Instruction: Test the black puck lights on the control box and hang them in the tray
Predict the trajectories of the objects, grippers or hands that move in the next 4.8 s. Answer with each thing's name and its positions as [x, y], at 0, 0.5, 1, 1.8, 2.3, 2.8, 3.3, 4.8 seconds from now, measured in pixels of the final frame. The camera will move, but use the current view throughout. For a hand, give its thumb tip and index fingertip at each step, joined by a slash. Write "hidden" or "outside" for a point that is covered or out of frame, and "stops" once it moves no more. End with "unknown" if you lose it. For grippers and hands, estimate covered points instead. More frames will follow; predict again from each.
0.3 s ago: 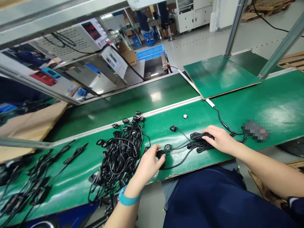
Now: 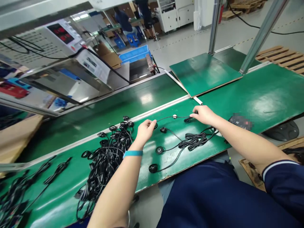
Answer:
black puck light with cable: [163, 130] [163, 130] [156, 135] stops
black puck light with cable: [153, 168] [153, 168] [153, 168] [140, 177] [143, 175] [137, 178] [150, 160] [186, 149]
small white test piece: [175, 117] [175, 117] [175, 117] [174, 113] [168, 125] [161, 141] [151, 160] [151, 160]
black control box with leads: [241, 122] [241, 122] [241, 122] [241, 122] [241, 122] [241, 122] [241, 122] [247, 121]
left hand: [156, 121]/[154, 128] [157, 123]/[156, 124] [162, 134]/[160, 133] [158, 169]/[153, 165] [161, 169]/[153, 165] [158, 169]/[152, 165] [157, 164]/[150, 159] [220, 134]/[220, 134]
right hand: [191, 115]/[193, 115] [202, 146]/[202, 145] [195, 123]/[197, 122] [174, 113]/[176, 114] [152, 146]/[151, 145] [151, 167]/[150, 170] [205, 148]/[202, 144] [231, 132]/[226, 132]

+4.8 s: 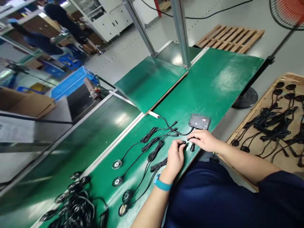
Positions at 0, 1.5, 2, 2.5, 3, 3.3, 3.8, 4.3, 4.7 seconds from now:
black puck light with cable: [127, 196] [127, 196] [127, 196] [127, 196] [127, 196] [127, 196] [126, 195] [126, 196] [119, 197]
small white test piece: [123, 210] [123, 207] [124, 206] [124, 206] [124, 209] [119, 214] [123, 196] [124, 197] [119, 194]
left hand: [182, 145]/[182, 145] [129, 203]/[119, 201] [127, 205]/[120, 206] [127, 206]/[120, 206] [121, 212]/[122, 212] [115, 217]/[116, 217] [118, 200]/[120, 199] [124, 200]/[124, 196] [126, 191]/[124, 187]
right hand: [190, 139]/[187, 140] [206, 135]/[204, 130] [206, 134]/[206, 126] [206, 133]/[206, 126] [205, 133]/[206, 127] [206, 133]/[207, 127] [205, 134]/[206, 127] [205, 133]/[206, 127] [192, 144]/[189, 136]

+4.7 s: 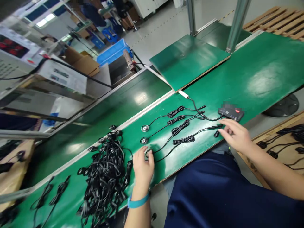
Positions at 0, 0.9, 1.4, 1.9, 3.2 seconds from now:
black puck light with cable: [148, 153] [154, 151] [154, 152] [152, 152] [146, 154]
left hand: [152, 151]/[150, 147] [205, 133]/[201, 140] [204, 116]/[203, 116] [209, 124]/[210, 125] [158, 148]/[145, 141]
right hand: [222, 130]/[220, 122] [216, 127]/[214, 128] [217, 124]/[213, 123] [217, 124]/[212, 122] [234, 124]/[234, 120]

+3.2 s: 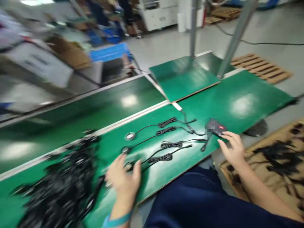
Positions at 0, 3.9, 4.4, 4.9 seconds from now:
black puck light with cable: [126, 150] [126, 150] [129, 146] [134, 145]
left hand: [143, 160]/[130, 151] [199, 145]/[197, 147] [190, 135]/[191, 135] [198, 139]/[198, 140]
right hand: [221, 141]/[221, 138] [205, 142]/[203, 143] [204, 139]/[201, 137] [205, 140]/[200, 138]

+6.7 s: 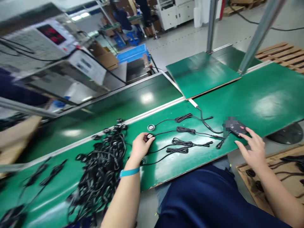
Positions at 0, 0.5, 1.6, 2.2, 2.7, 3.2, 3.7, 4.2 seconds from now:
small white test piece: [150, 136] [149, 136] [149, 136] [149, 132] [150, 128] [152, 127] [154, 127] [156, 127]
black control box with leads: [235, 127] [235, 127] [236, 127] [226, 128] [237, 128] [235, 127] stops
left hand: [154, 138]/[149, 136] [153, 138]/[149, 136] [153, 138]/[149, 137] [149, 135]/[150, 137] [148, 128]/[149, 129] [148, 127]/[148, 127] [155, 125]/[152, 122] [214, 141]/[209, 143]

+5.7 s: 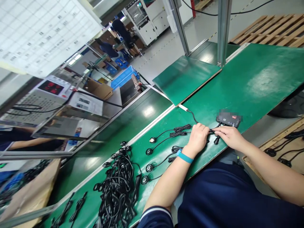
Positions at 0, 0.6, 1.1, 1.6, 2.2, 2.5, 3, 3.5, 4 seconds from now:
small white test piece: [152, 140] [152, 140] [152, 140] [152, 139] [152, 139] [151, 140] [149, 141] [146, 142] [143, 143]
left hand: [210, 131]/[208, 134] [211, 133]/[210, 136] [177, 133]/[171, 126] [156, 140]/[152, 137] [156, 140]/[153, 138] [156, 140]/[153, 138] [152, 137]/[153, 139] [147, 140]/[146, 137] [210, 142]/[206, 140]
right hand: [216, 131]/[211, 131] [216, 134]/[211, 132] [229, 132]/[227, 127] [234, 130]/[234, 127] stops

